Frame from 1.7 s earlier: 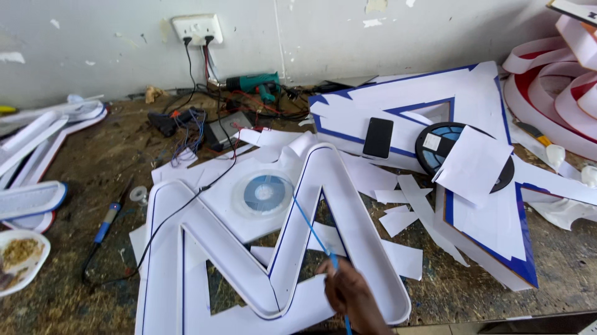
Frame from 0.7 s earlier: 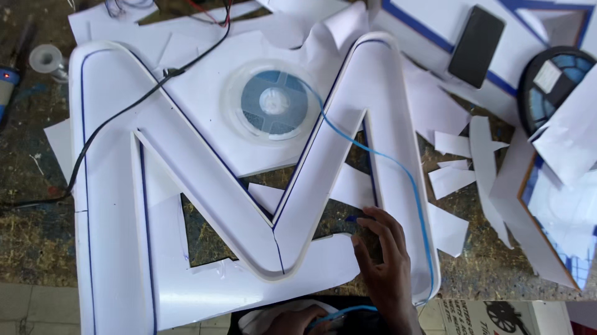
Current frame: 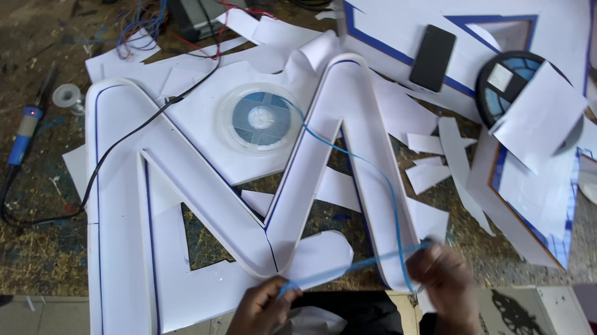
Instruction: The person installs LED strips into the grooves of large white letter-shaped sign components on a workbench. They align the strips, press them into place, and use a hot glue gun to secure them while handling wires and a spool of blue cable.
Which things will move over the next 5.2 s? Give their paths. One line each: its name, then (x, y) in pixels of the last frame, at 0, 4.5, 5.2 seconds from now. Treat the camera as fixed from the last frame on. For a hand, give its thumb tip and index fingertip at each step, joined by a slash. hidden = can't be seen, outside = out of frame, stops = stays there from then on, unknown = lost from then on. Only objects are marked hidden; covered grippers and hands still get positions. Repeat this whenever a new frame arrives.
white LED strip with blue peel-off backing: (359, 264) (339, 271) (334, 263)
left hand: (293, 295)/(302, 301) (289, 333)/(298, 318) (293, 324)/(295, 285)
right hand: (433, 252)/(428, 278) (312, 332)/(314, 329) (324, 315)/(327, 321)

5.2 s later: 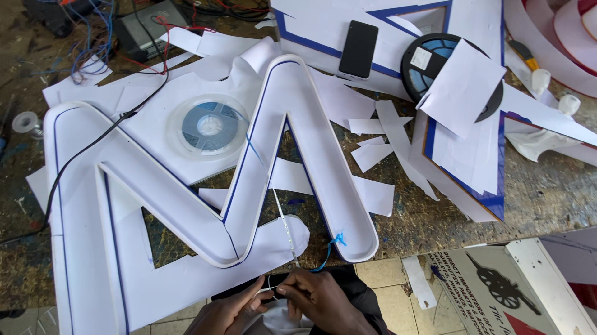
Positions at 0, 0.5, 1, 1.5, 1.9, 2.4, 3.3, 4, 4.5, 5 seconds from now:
white LED strip with blue peel-off backing: (292, 247) (293, 251) (299, 222) (318, 166) (313, 169) (312, 173) (312, 172) (197, 251) (281, 223) (285, 221)
left hand: (260, 310)/(262, 275) (258, 275)/(265, 264) (278, 185)/(278, 177) (297, 109)/(297, 112) (295, 113)/(293, 116) (292, 113)/(294, 116) (291, 110)/(298, 114) (45, 159)/(56, 137) (107, 272)/(143, 245) (341, 266)/(357, 223)
right hand: (280, 293)/(284, 299) (305, 279)/(307, 285) (315, 265)/(308, 237) (340, 229)/(329, 226) (330, 234)/(328, 243) (328, 232)/(337, 254) (329, 230)/(338, 252) (287, 320)/(283, 325) (334, 290)/(332, 269) (353, 269)/(350, 268)

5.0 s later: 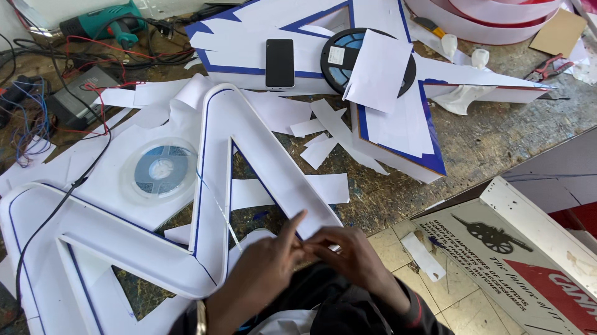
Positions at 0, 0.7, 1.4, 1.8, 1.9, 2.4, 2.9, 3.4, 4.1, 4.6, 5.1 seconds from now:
white LED strip with blue peel-off backing: (233, 233) (226, 158) (288, 179) (289, 177) (290, 174) (291, 176) (293, 175) stops
left hand: (299, 258)/(304, 215) (79, 98)/(86, 109) (259, 134)/(253, 134) (259, 132)/(254, 130) (261, 128)/(257, 127) (265, 130)/(261, 128) (269, 132)/(264, 129) (272, 135)/(264, 132) stops
right hand: (303, 256)/(303, 257) (307, 192)/(305, 197) (325, 231)/(324, 233) (328, 231)/(333, 241) (328, 231)/(335, 243) (332, 232)/(338, 243) (337, 236)/(340, 245) (338, 245)/(333, 223) (332, 245)/(336, 235) (329, 248)/(335, 241) (334, 228)/(343, 241)

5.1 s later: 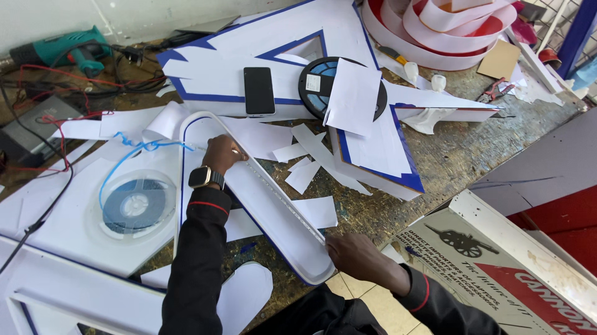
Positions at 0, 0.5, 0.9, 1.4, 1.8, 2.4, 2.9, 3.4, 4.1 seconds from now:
white LED strip with blue peel-off backing: (285, 199) (282, 199) (282, 202) (282, 201) (283, 204) (281, 206) (282, 208) (281, 208) (272, 196)
right hand: (326, 249)/(336, 262) (327, 256)/(328, 252) (329, 258)/(334, 260) (324, 268)/(328, 262) (334, 269)/(329, 256) (327, 280)/(326, 264) (320, 280)/(324, 267) (318, 281)/(324, 270) (268, 269)/(286, 227)

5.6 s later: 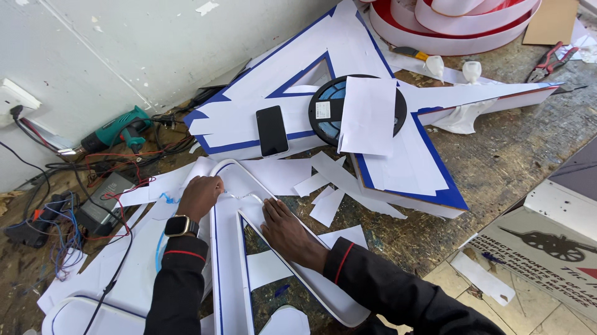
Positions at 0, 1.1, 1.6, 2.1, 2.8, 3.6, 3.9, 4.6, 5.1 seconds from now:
white LED strip with blue peel-off backing: (260, 202) (247, 196) (244, 199) (253, 202) (251, 194) (260, 208) (267, 212) (268, 206) (271, 212)
left hand: (222, 193)/(221, 193) (87, 294)/(87, 289) outside (231, 211)/(229, 201) (223, 164)/(222, 170) (224, 165)/(217, 181) (222, 163)/(214, 177) (225, 161)/(223, 168) (229, 170)/(222, 171)
right hand: (259, 229)/(260, 210) (256, 228)/(257, 206) (258, 230)/(258, 210) (256, 233)/(255, 211) (260, 232)/(261, 210) (271, 220)/(274, 202) (290, 239)/(276, 202) stops

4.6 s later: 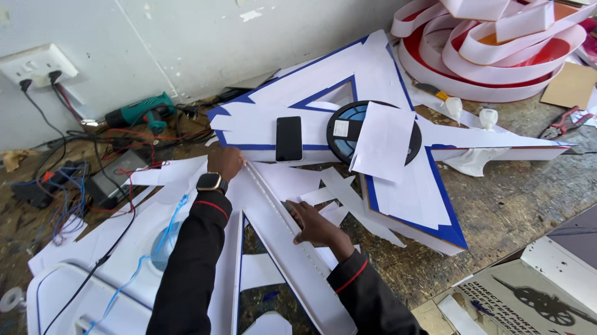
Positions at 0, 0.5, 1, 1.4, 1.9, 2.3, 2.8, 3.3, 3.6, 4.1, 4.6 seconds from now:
white LED strip with blue peel-off backing: (279, 210) (280, 217) (277, 212) (278, 215) (278, 214) (279, 214) (279, 213) (255, 186) (247, 170) (240, 167) (239, 165)
right hand: (295, 249)/(286, 203) (296, 249)/(286, 207) (296, 249)/(283, 219) (295, 249)/(283, 223) (298, 243)/(283, 221) (294, 237)/(283, 221) (286, 236)/(282, 222) (248, 216)/(256, 199) (229, 191)/(238, 178) (236, 174)/(236, 167) (239, 169)/(242, 167)

